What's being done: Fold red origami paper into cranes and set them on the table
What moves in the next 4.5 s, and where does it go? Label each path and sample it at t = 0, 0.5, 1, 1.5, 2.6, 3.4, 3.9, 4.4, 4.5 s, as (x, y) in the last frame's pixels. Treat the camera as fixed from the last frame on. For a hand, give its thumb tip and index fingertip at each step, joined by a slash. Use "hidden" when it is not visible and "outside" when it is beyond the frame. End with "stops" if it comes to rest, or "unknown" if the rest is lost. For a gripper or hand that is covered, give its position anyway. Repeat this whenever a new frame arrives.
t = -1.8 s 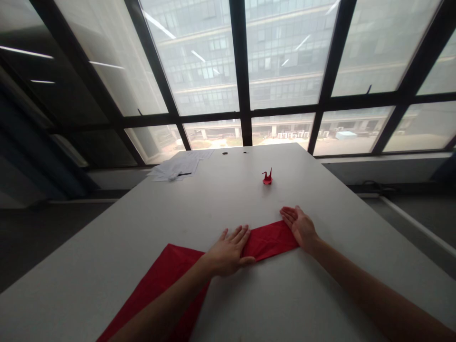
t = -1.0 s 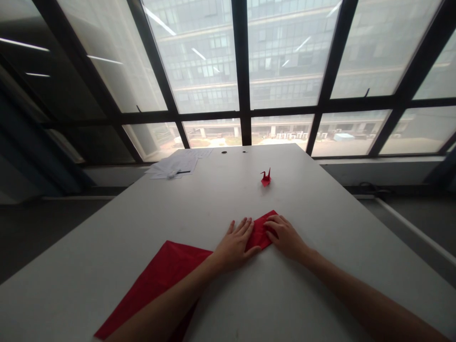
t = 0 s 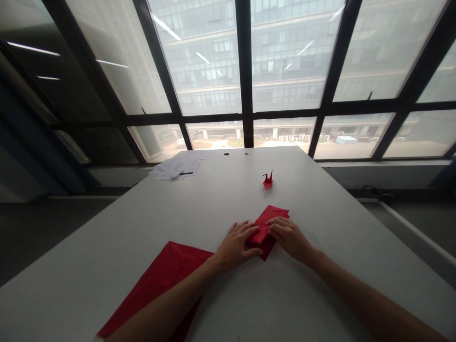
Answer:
creased red origami paper sheet: (264, 231) (266, 216) (265, 223) (264, 228) (264, 236) (269, 239) stops
left hand: (261, 252)/(261, 227) (241, 225)/(248, 216) (250, 241)/(259, 231) (251, 236)/(255, 225) (238, 222)/(245, 215) (248, 232)/(250, 221) (247, 229)/(251, 221) (255, 244)/(259, 237) (256, 245)/(259, 238)
right hand: (270, 230)/(266, 235) (284, 222)/(279, 224) (275, 225)/(273, 228) (275, 231)/(270, 231) (283, 224)/(283, 219) (281, 225)/(283, 218) (283, 221)/(276, 218) (280, 223)/(281, 219) (280, 225)/(282, 219)

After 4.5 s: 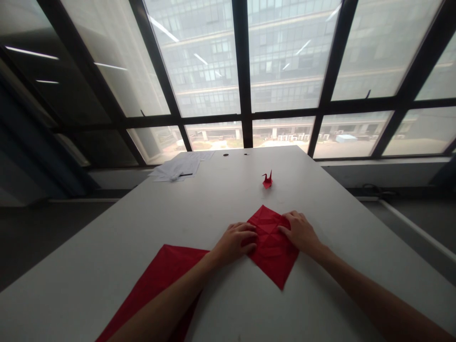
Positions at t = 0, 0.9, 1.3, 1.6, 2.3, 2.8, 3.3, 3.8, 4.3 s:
creased red origami paper sheet: (271, 241) (268, 229) (268, 229) (269, 228) (249, 237) (253, 246) (254, 243) (262, 240) (256, 239)
left hand: (256, 246)/(259, 238) (258, 247)/(267, 237) (258, 248)/(266, 237) (257, 249)/(265, 236) (224, 214)/(225, 209) (254, 239)/(254, 222) (246, 229)/(242, 214) (261, 251)/(261, 226) (253, 237)/(252, 221)
right hand: (280, 226)/(282, 219) (287, 219)/(285, 220) (285, 220)/(283, 217) (284, 218)/(281, 213) (269, 256)/(257, 252) (261, 256)/(252, 247) (267, 243)/(261, 249) (285, 210)/(277, 217) (265, 247)/(255, 232)

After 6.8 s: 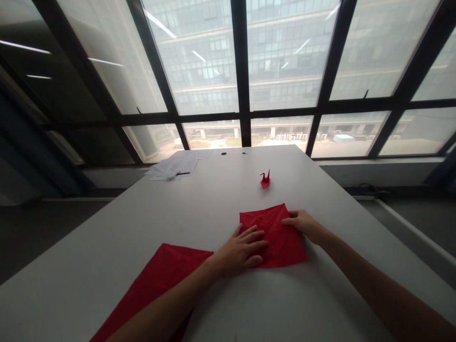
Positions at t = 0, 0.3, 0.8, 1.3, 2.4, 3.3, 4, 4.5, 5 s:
creased red origami paper sheet: (272, 236) (272, 224) (262, 225) (266, 232) (270, 229) (260, 222) (265, 222) (266, 219) (261, 208)
left hand: (263, 260)/(271, 244) (258, 244)/(263, 233) (257, 245)/(262, 235) (252, 235)/(252, 231) (241, 221)/(247, 219) (250, 238)/(257, 230) (250, 239)/(256, 230) (244, 225)/(247, 214) unknown
right hand: (281, 223)/(278, 220) (285, 214)/(281, 211) (274, 234)/(261, 224) (278, 220)/(272, 213) (283, 212)/(274, 205) (276, 234)/(263, 219) (288, 229)/(287, 227) (281, 224)/(280, 223) (276, 223)/(273, 215)

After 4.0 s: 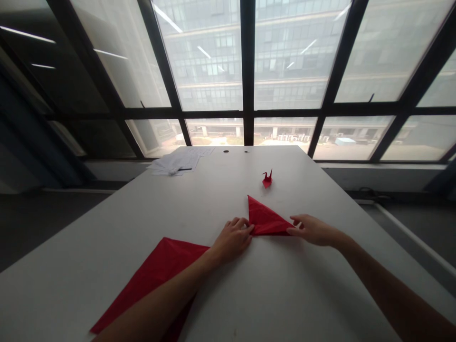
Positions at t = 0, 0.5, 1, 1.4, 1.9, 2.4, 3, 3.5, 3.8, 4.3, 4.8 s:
creased red origami paper sheet: (266, 220) (267, 218) (263, 207) (263, 215) (263, 220) (268, 231) stops
left hand: (250, 237)/(256, 228) (244, 223)/(248, 213) unknown
right hand: (288, 229)/(287, 227) (282, 223)/(281, 222) (277, 222)/(274, 214) (270, 238)/(265, 227) (269, 243)/(262, 227) (272, 222)/(268, 222) (274, 222)/(270, 220) (275, 221)/(271, 219) (275, 221)/(271, 219) (275, 221)/(271, 219) (276, 218)/(272, 218)

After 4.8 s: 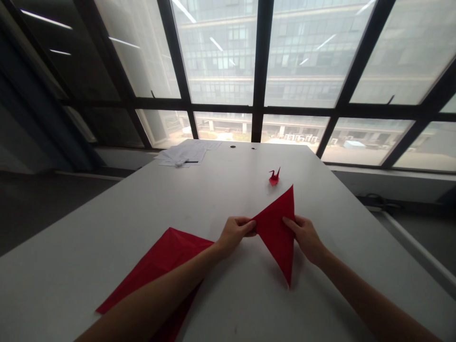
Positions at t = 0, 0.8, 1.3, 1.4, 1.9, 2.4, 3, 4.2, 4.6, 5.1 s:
creased red origami paper sheet: (278, 230) (281, 239) (282, 243) (281, 243) (279, 241) stops
left hand: (259, 221)/(261, 224) (261, 227)/(261, 231) (263, 229)/(261, 234) (262, 229)/(261, 233) (261, 226)/(260, 231) stops
right hand: (284, 217)/(278, 218) (296, 206)/(291, 209) (303, 203)/(300, 206) (303, 203)/(299, 205) (301, 203)/(298, 203) (295, 208)/(293, 208) (296, 208)/(294, 208) (303, 203)/(298, 198) (291, 214)/(288, 213) (300, 203)/(296, 207)

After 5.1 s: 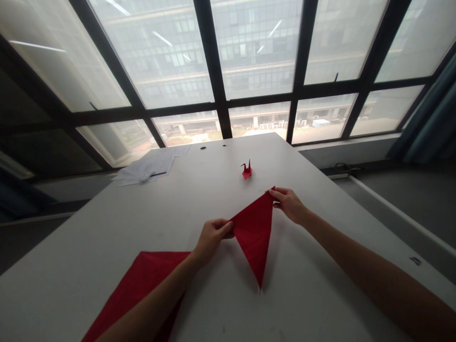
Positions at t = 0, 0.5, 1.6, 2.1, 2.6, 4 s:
creased red origami paper sheet: (255, 231) (253, 233) (254, 232) (254, 232) (247, 216) (226, 202)
left hand: (235, 222)/(236, 227) (234, 221)/(236, 226) (234, 223)/(235, 227) (235, 222)/(235, 226) (227, 216)/(228, 219) (210, 209)/(210, 212)
right hand: (269, 191)/(267, 195) (273, 191)/(267, 189) (272, 191)/(268, 189) (270, 190)/(270, 192) (257, 208)/(251, 212) (251, 227)/(254, 233)

